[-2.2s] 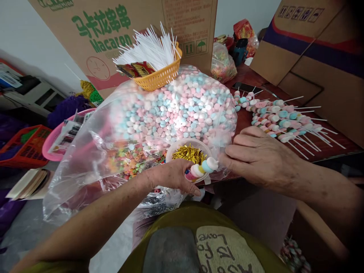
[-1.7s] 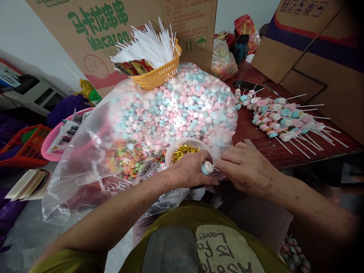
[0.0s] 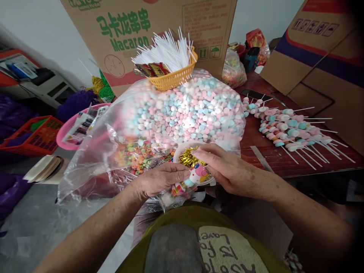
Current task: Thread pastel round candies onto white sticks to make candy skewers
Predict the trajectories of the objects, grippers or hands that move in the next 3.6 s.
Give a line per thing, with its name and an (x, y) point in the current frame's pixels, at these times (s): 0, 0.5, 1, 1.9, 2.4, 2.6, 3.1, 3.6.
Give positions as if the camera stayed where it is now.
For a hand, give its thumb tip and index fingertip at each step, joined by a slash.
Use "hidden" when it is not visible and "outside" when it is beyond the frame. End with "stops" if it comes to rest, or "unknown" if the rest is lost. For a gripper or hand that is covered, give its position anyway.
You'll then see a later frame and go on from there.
pastel candy skewer: (184, 184) (186, 173) (181, 182) (163, 169) (175, 173) (175, 172) (178, 169) (185, 168)
clear printed candy wrapper: (189, 181) (189, 171) (182, 179) (163, 168) (175, 173) (175, 172) (177, 170) (184, 170)
plastic tub of gold twist ties: (194, 160) (194, 160) (194, 160) (194, 160) (205, 155) (204, 155) (206, 153) (206, 153)
gold twist tie: hidden hidden hidden hidden hidden hidden (205, 151) (187, 154)
left hand: (194, 174)/(196, 184) (189, 165)/(190, 176) (193, 171)/(191, 183) (166, 161)/(168, 160) (182, 159)/(182, 161) (180, 157)/(181, 159) (185, 154)/(184, 156) (188, 155)/(190, 155)
right hand: (214, 169)/(191, 156) (204, 163)/(195, 147) (189, 161)/(190, 168) (190, 157)/(192, 169) (206, 150)/(206, 155) (204, 155)/(204, 159) (207, 150)/(209, 153) (187, 155)/(195, 163)

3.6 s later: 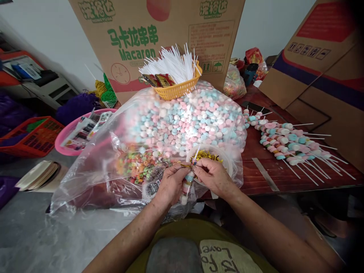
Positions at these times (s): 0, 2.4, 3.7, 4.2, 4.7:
clear printed candy wrapper: hidden (179, 170) (208, 171) (218, 165) (206, 166)
left hand: (193, 168)/(194, 168) (174, 167)/(170, 176) (208, 172)/(208, 177) (214, 168)/(212, 178) (204, 168)/(201, 171)
right hand: (191, 168)/(198, 176) (239, 183)/(237, 178) (217, 167)/(219, 176) (259, 147)/(255, 159) (274, 153)/(276, 160)

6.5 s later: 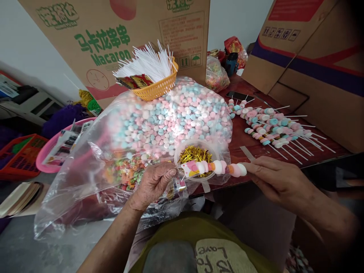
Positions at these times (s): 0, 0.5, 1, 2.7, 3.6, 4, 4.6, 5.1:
pastel candy skewer: (217, 168) (207, 175) (195, 180) (190, 176) (177, 203) (169, 210) (141, 202) (147, 191)
clear printed candy wrapper: (185, 171) (191, 177) (193, 180) (195, 176) (178, 201) (169, 208) (141, 202) (147, 193)
left hand: (175, 173)/(180, 174) (198, 193)/(192, 183) (206, 197)/(198, 188) (190, 189)/(196, 174) (190, 182)/(190, 192) (185, 189)/(180, 203) (147, 201)/(150, 200) (153, 184)/(154, 190)
right hand: (251, 174)/(237, 168) (238, 172)/(226, 174) (217, 171)/(219, 176) (203, 175)/(204, 180) (182, 179)/(188, 186) (187, 185)/(177, 182) (171, 187)/(177, 197) (189, 165)/(191, 169)

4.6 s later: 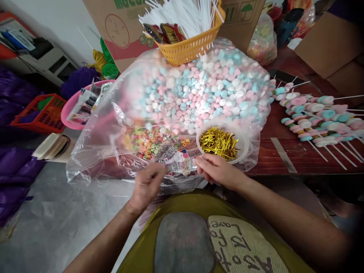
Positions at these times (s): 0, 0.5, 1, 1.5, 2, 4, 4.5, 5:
pastel candy skewer: (161, 171) (168, 163) (201, 153) (206, 151) (206, 153) (169, 129) hidden hidden
clear printed candy wrapper: (161, 171) (168, 165) (201, 154) (206, 151) (206, 153) (169, 127) hidden hidden
gold twist tie: hidden hidden (223, 132) (236, 138) (209, 138) (168, 149) hidden hidden
left hand: (167, 172)/(170, 172) (175, 158)/(174, 163) (213, 141)/(210, 146) (220, 136)/(214, 140) (217, 145)/(211, 155) (169, 151)/(179, 143) (202, 161)/(197, 157) (194, 161)/(191, 165)
right hand: (195, 164)/(199, 174) (211, 146)/(212, 151) (223, 133)/(218, 127) (231, 142)/(224, 143) (210, 146)/(214, 131) (167, 152)/(174, 161) unknown

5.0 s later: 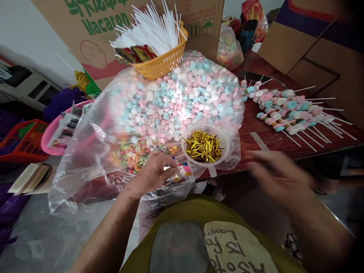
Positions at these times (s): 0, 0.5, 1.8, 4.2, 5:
pastel candy skewer: hidden hidden (219, 140) (202, 172) (204, 161)
clear printed candy wrapper: (182, 171) (200, 167) (189, 146) (184, 181) (188, 164)
left hand: (179, 168)/(176, 172) (205, 171)/(202, 178) (180, 151)/(188, 147) (183, 208)/(178, 196) (195, 184)/(191, 161)
right hand: (247, 170)/(244, 155) (207, 170)/(208, 158) (266, 140)/(247, 132) (239, 158)/(220, 156) (242, 158)/(225, 159)

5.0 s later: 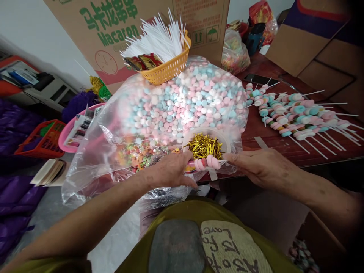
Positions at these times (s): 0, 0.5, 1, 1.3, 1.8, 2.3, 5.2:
pastel candy skewer: (203, 164) (203, 170) (202, 166) (204, 176) (205, 168) (203, 176) (202, 166)
clear printed candy wrapper: (188, 166) (187, 170) (187, 166) (190, 186) (195, 169) (188, 174) (193, 167)
left hand: (193, 186)/(191, 163) (196, 191)/(195, 174) (191, 178)/(196, 152) (191, 222)/(210, 193) (197, 175)/(203, 152) (190, 188)/(194, 173) (192, 175)/(192, 168)
right hand: (240, 162)/(224, 162) (241, 168)/(223, 171) unknown

